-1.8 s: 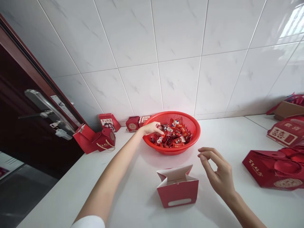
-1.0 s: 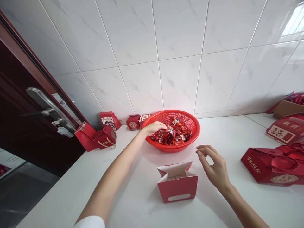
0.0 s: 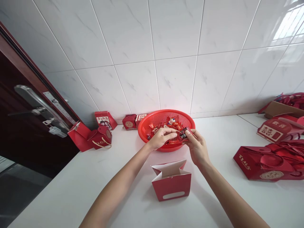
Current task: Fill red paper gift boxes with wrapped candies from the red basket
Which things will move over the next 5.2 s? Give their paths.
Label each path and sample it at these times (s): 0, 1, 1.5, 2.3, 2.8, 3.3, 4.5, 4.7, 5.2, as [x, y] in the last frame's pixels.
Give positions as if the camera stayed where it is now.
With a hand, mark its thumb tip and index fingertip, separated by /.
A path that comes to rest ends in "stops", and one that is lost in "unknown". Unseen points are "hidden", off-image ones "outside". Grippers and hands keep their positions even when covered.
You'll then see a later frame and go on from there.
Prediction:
bunch of wrapped candies: [183, 134] [178, 126] [178, 126] [179, 127] [181, 127] [181, 127] [178, 124] stops
left hand: [179, 135]/[180, 135] [177, 128]/[178, 129] [171, 126]/[167, 119] [175, 131]/[176, 119] [166, 137]/[166, 133] [162, 129]/[160, 129] [169, 126]/[166, 117] [170, 127]/[168, 118] [172, 129]/[169, 120]
right hand: [185, 130]/[186, 134] [181, 125]/[184, 129] [183, 125]/[186, 129] [178, 124]/[177, 125] [183, 120]/[183, 121] [182, 121]/[180, 121] [178, 125]/[179, 124] [177, 125]/[179, 123] [176, 127]/[177, 123]

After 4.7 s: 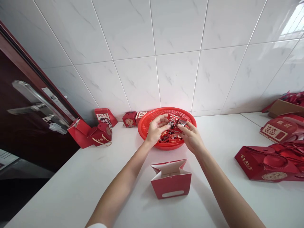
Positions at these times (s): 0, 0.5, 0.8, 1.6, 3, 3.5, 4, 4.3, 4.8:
left hand: [171, 126]/[168, 116] [172, 127]/[169, 118] [173, 127]/[172, 122] [171, 124]/[170, 120] [168, 123]/[169, 118] [169, 124]/[168, 119] [158, 129]/[157, 129] [161, 132]/[157, 133] [161, 130]/[162, 130]

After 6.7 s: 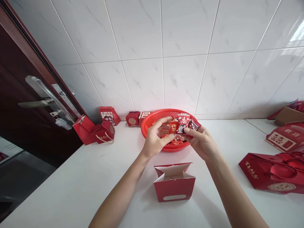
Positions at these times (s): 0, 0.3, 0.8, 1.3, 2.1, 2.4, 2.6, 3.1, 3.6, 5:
red gift box with window: [174, 184] [174, 184] [174, 184] [174, 184] [174, 184] [174, 184] [174, 184] [174, 184] [176, 185] [168, 180]
bunch of wrapped candies: [186, 124] [185, 124] [184, 125] [185, 125] [186, 125] [185, 128] [184, 128] [200, 140] [209, 186] [199, 193]
small orange-red wrapped candy: [172, 127] [169, 126] [168, 126] [171, 126] [170, 127] [168, 126] [168, 126] [176, 168] [180, 169] hidden
left hand: [177, 134]/[173, 120] [175, 129]/[173, 121] [174, 129]/[170, 121] [173, 129]/[169, 123] [174, 131]/[172, 122] [173, 130]/[171, 119] [172, 131]/[170, 118] [176, 171]/[182, 168] [173, 169]/[179, 171] [161, 172]/[161, 177]
right hand: [183, 128]/[183, 126] [183, 128]/[182, 126] [181, 129]/[181, 125] [182, 129]/[184, 123] [183, 129]/[183, 124] [181, 132]/[181, 124] [181, 133]/[182, 123] [196, 152]/[190, 132] [210, 195]/[194, 184] [200, 204]/[183, 195]

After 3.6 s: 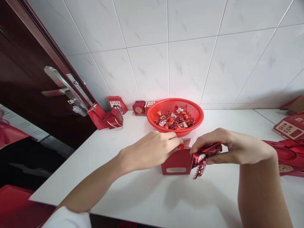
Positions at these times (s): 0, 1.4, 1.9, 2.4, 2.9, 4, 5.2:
red gift box with window: [177, 160] [169, 156] [171, 154] [173, 158] [173, 160] [173, 155] [173, 152]
bunch of wrapped candies: [204, 157] [196, 164] [189, 150] [171, 145] [176, 150] hidden hidden
left hand: [174, 146]/[180, 149] [163, 149]/[163, 153] [168, 152]/[175, 139] [160, 150]/[170, 128] [157, 148]/[174, 130] [160, 142]/[173, 127] [168, 139]/[168, 134]
right hand: [204, 163]/[191, 156] [196, 171]/[182, 165] [188, 157]/[181, 150] [173, 148]/[163, 138] [175, 154]/[178, 160] [179, 150]/[171, 149] [185, 139]/[182, 136]

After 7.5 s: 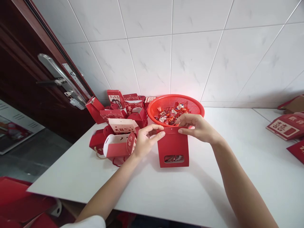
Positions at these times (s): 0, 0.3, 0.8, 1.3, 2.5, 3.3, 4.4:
red gift box with window: [173, 148] [171, 148] [170, 149] [170, 150] [191, 143] [189, 149] [182, 164]
left hand: [163, 132]/[163, 129] [164, 133]/[162, 128] [164, 134]/[165, 135] [159, 132]/[161, 130] [167, 141]/[169, 140] [172, 148]/[174, 143] [173, 151]/[173, 138]
right hand: [178, 130]/[177, 127] [176, 133]/[174, 132] [176, 135]/[176, 137] [178, 131]/[180, 136] [201, 133]/[201, 140] [199, 146]/[195, 139] [190, 143]/[185, 133]

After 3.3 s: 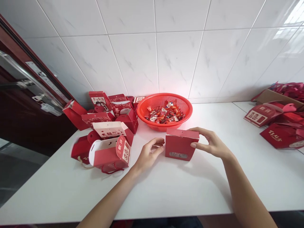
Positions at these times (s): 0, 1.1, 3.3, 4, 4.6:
red gift box with window: [181, 145] [175, 161] [265, 139] stops
rounded red gift box with open flap: [109, 153] [109, 153] [109, 153] [113, 156] [172, 152]
left hand: [165, 146]/[166, 141] [165, 149]/[165, 136] [166, 154]/[172, 151] [120, 151]/[120, 145] [168, 169]/[166, 170]
right hand: [189, 141]/[186, 135] [182, 140]/[176, 131] [243, 117]/[246, 112] [184, 147]/[180, 148] [185, 144]/[183, 139]

